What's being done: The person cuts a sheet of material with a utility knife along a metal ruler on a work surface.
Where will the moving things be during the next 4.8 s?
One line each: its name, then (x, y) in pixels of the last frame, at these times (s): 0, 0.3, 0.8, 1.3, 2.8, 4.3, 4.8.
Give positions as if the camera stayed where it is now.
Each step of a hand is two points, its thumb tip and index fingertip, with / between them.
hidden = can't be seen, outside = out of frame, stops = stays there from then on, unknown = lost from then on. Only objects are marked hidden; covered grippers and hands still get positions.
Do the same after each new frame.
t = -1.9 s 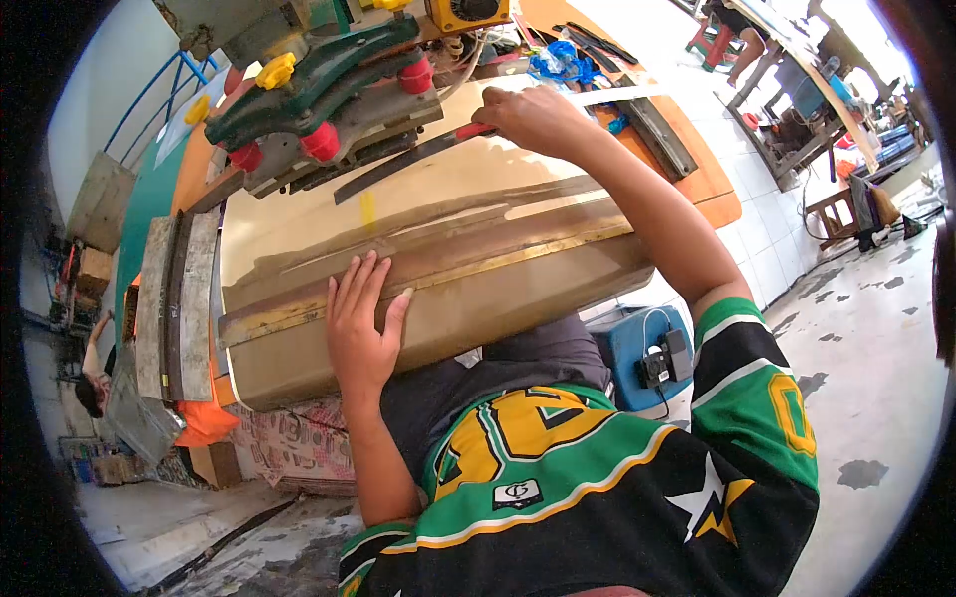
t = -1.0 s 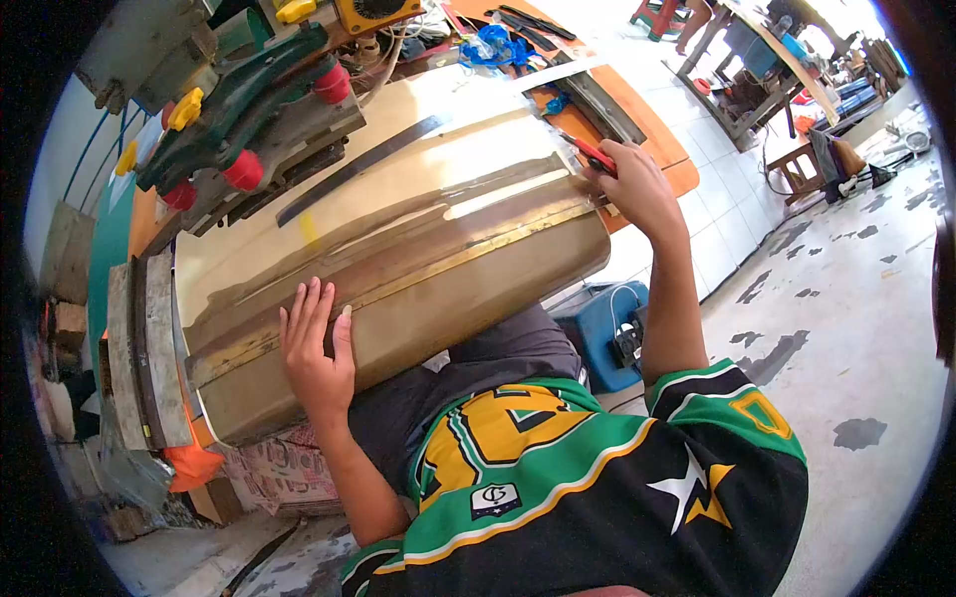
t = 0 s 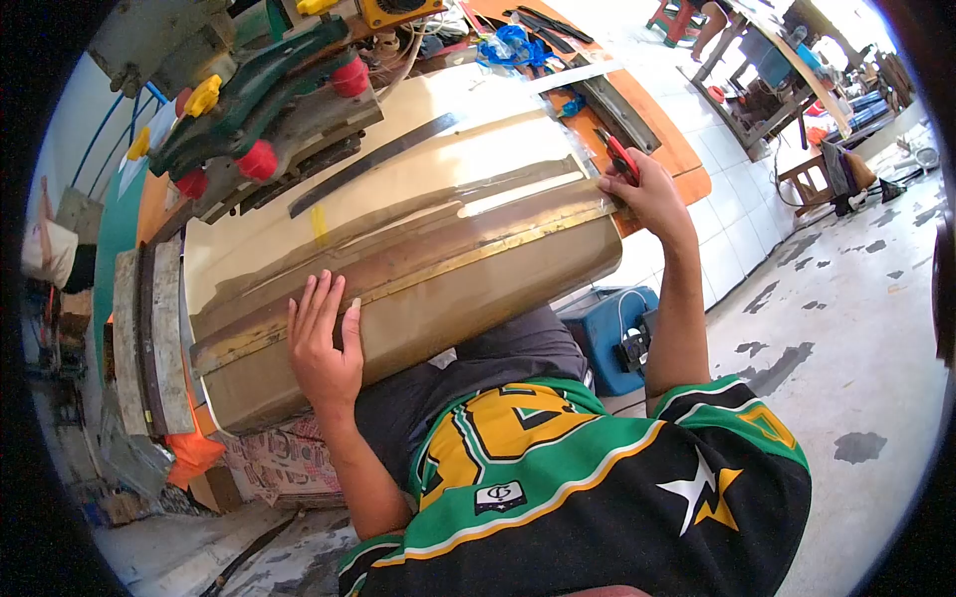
red utility knife: (621, 155) (626, 157) (626, 155) (621, 158) (420, 225) (579, 172) (595, 145)
long rusty metal ruler: (400, 269) (383, 275) (375, 276) (390, 272) (377, 278) (399, 267) (398, 266)
left hand: (351, 306)/(339, 277) (351, 305)/(337, 280) (341, 307)/(330, 287) (349, 305)/(337, 283) (471, 297)/(439, 246) stops
right hand: (602, 181)/(613, 168) (604, 182)/(603, 148) (606, 179)/(609, 151) (604, 182)/(609, 160) (441, 229)/(408, 221) (592, 177)/(565, 177) (617, 154)/(579, 141)

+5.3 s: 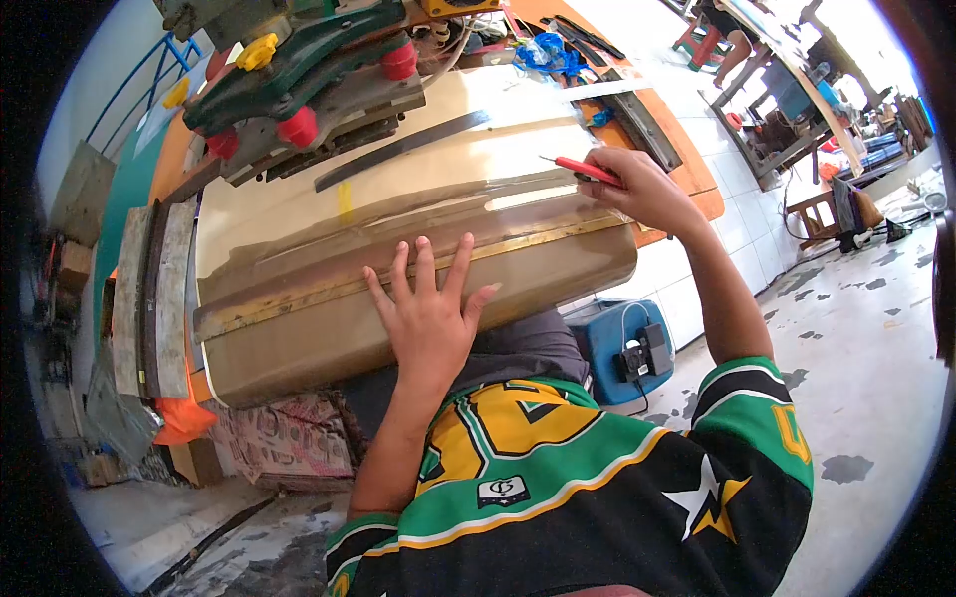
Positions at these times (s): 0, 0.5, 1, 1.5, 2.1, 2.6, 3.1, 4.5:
red utility knife: (589, 170) (601, 182) (600, 182) (603, 182) (597, 184) (372, 222) (211, 273) (222, 279)
long rusty metal ruler: (414, 257) (414, 255) (410, 254) (380, 267) (373, 269) (366, 268) (360, 269) (356, 272)
right hand: (581, 188)/(591, 178) (592, 197)/(613, 192) (591, 198)/(609, 189) (593, 197)/(610, 191) (590, 199)/(602, 189) (394, 232)/(368, 211) (217, 280)/(202, 275) (231, 284)/(216, 287)

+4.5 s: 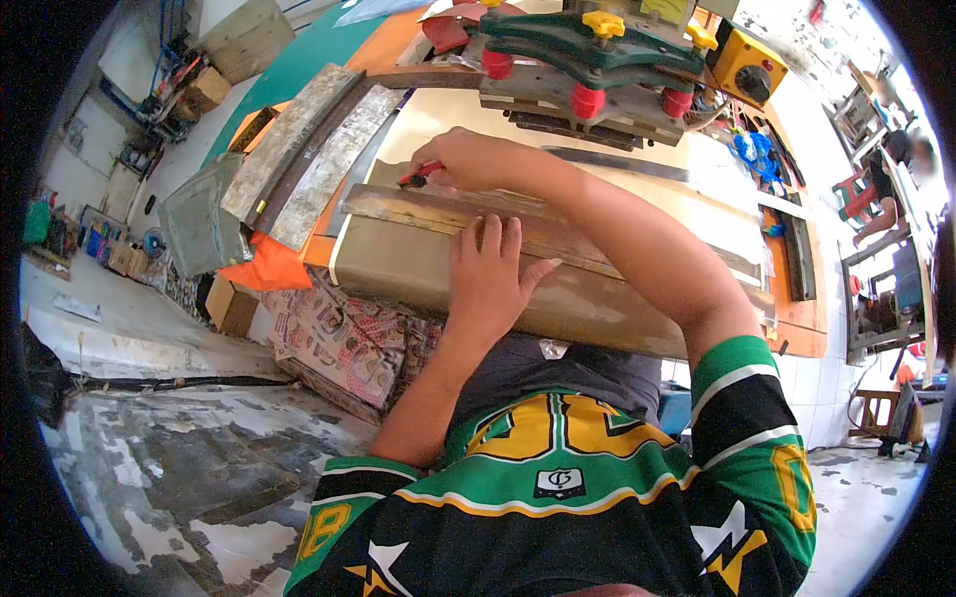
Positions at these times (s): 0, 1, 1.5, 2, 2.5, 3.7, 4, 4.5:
red utility knife: (423, 173) (650, 227) (701, 242) (449, 175) (383, 168) (633, 217) (682, 234) (668, 211)
long rusty metal ruler: (557, 242) (577, 249) (581, 248) (566, 244) (537, 243) (576, 248) (584, 250) (602, 252)
right hand: (431, 182)/(412, 177) (672, 232)/(639, 219) (714, 250)/(688, 239) (456, 186)/(431, 175) (395, 176)/(372, 170) (645, 233)/(614, 221) (697, 245)/(666, 237) (686, 225)/(668, 188)

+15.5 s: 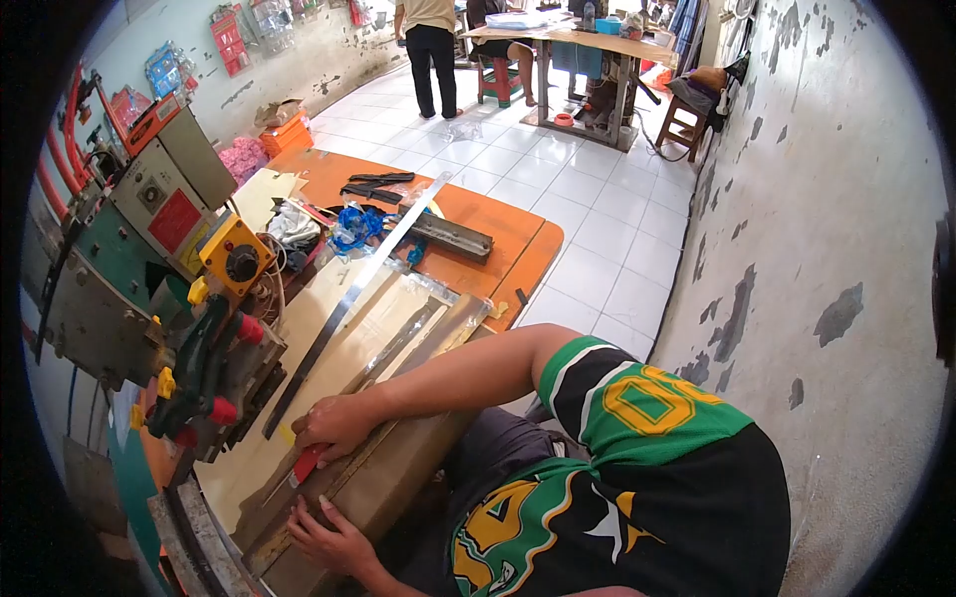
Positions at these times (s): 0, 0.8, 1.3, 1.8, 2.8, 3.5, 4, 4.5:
red utility knife: (308, 461) (305, 462) (307, 461) (306, 460) (303, 464) (305, 463) (305, 462) (284, 448)
right hand: (326, 472)/(309, 453) (326, 469)/(305, 454) (325, 469)/(306, 453) (322, 467)/(303, 451) (317, 466)/(296, 452) (317, 465)/(298, 453) (316, 464)/(299, 450) (294, 441)/(297, 440)

